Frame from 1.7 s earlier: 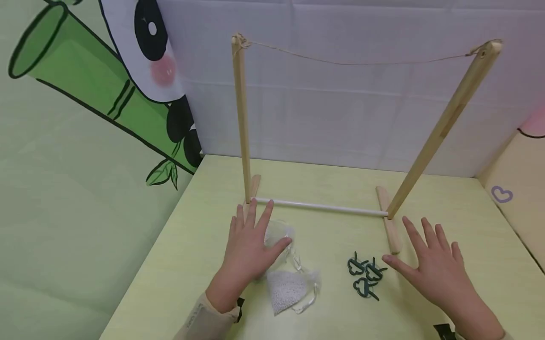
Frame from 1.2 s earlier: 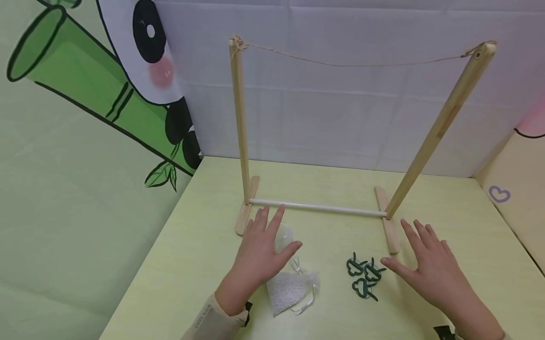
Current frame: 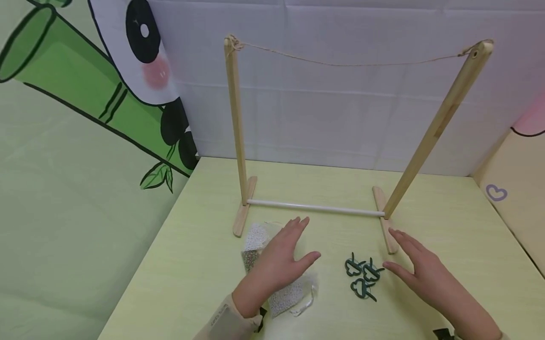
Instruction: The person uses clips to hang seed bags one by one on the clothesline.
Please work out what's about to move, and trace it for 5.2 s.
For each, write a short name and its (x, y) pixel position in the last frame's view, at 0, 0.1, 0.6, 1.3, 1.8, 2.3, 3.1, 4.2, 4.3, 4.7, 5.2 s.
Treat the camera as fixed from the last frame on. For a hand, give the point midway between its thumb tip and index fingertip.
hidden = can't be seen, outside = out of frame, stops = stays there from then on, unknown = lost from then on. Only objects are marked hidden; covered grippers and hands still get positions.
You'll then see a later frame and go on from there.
dark green plastic clip: (371, 272) (371, 272) (371, 272) (371, 272) (372, 272) (377, 273) (377, 273) (352, 253) (348, 252) (338, 250) (333, 250)
left hand: (306, 235) (308, 237) (320, 246) (332, 253) (334, 252) (332, 250) stops
right hand: (377, 245) (377, 247) (373, 258) (366, 265) (364, 270) (368, 275) (375, 276) (352, 258) (349, 257) (339, 254) (333, 254)

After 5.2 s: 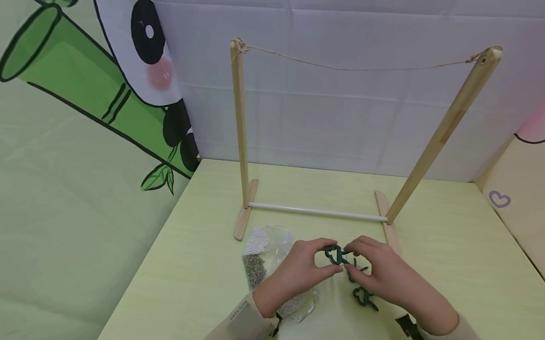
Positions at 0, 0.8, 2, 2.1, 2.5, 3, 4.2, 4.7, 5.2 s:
dark green plastic clip: (336, 255) (334, 252) (337, 253) (337, 253) (339, 254) (341, 252) (344, 253) (351, 240) (365, 221)
sheer bag of white seeds: (265, 240) (265, 240) (265, 240) (265, 240) (265, 240) hidden (279, 239) (276, 238) (288, 230)
left hand: (333, 254) (331, 251) (323, 250) (323, 251) (324, 251) (292, 226) (273, 233) (274, 223) (286, 216)
right hand: (336, 259) (336, 258) (339, 258) (339, 258) (340, 259) (344, 257) (346, 259) (354, 247) (370, 230)

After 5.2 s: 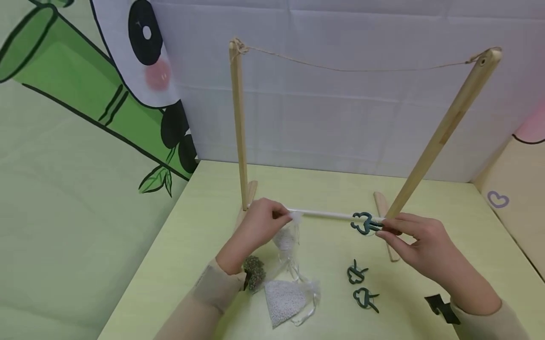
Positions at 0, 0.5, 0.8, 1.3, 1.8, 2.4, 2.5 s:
dark green plastic clip: (365, 223) (379, 200) (389, 183) (415, 148) (426, 117) (442, 73) (446, 66)
sheer bag of white seeds: (287, 232) (306, 224) (315, 211) (336, 187) (358, 163) (379, 141) (380, 137)
left hand: (285, 218) (302, 206) (312, 195) (330, 170) (350, 145) (368, 123) (369, 118)
right hand: (370, 232) (385, 210) (396, 193) (422, 157) (438, 123) (459, 77) (464, 69)

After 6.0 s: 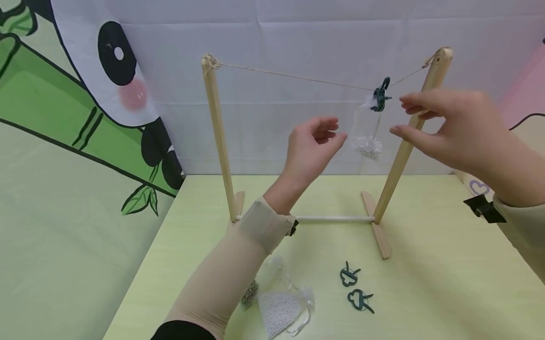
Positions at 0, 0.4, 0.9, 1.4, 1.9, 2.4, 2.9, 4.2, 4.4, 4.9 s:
left hand: (335, 129) (326, 140) (307, 152) (297, 168) (289, 185) (283, 200) (279, 211) (290, 227) (293, 230) (300, 233)
right hand: (388, 123) (390, 134) (385, 154) (373, 174) (371, 188) (365, 202) (363, 215) (346, 253) (345, 257) (345, 262)

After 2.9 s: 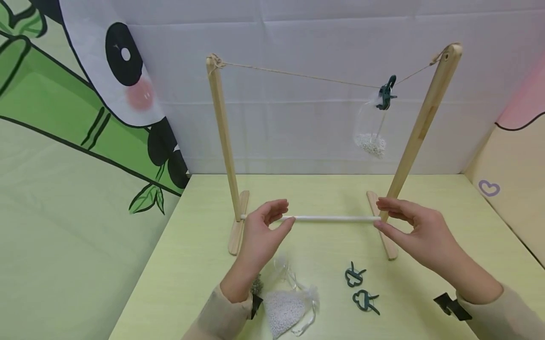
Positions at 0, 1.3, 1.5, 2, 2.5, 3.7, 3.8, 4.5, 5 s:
dark green plastic clip: (354, 276) (354, 276) (354, 276) (354, 276) (353, 277) (350, 267) (349, 265) (332, 253) (324, 256)
left hand: (284, 210) (295, 226) (298, 229) (305, 232) (307, 236) (309, 241) (310, 242) (315, 249) (321, 256)
right hand: (368, 215) (351, 252) (350, 257) (350, 261) (348, 270) (350, 268) (349, 267) (335, 256) (328, 258)

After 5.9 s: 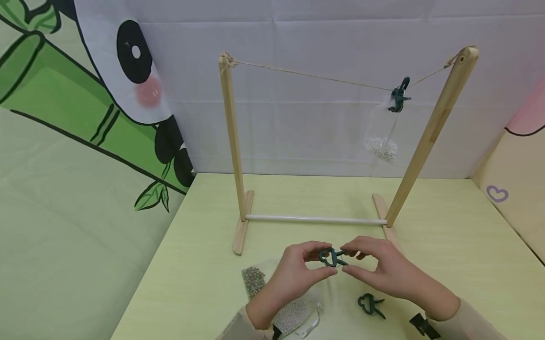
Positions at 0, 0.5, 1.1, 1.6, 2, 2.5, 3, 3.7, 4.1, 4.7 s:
dark green plastic clip: (331, 257) (334, 255) (336, 258) (338, 258) (338, 259) (338, 261) (339, 262) (340, 258) (342, 254) (346, 239)
sheer bag of brown seeds: (255, 280) (255, 280) (255, 280) (255, 280) (255, 280) (255, 280) (255, 280) (264, 288) (271, 277) (288, 260)
left hand: (327, 256) (323, 254) (322, 256) (318, 258) (304, 255) (288, 254) (280, 257) (277, 262) (278, 251) (283, 236)
right hand: (334, 260) (338, 258) (340, 263) (339, 262) (341, 263) (340, 264) (341, 264) (343, 262) (346, 257) (349, 245)

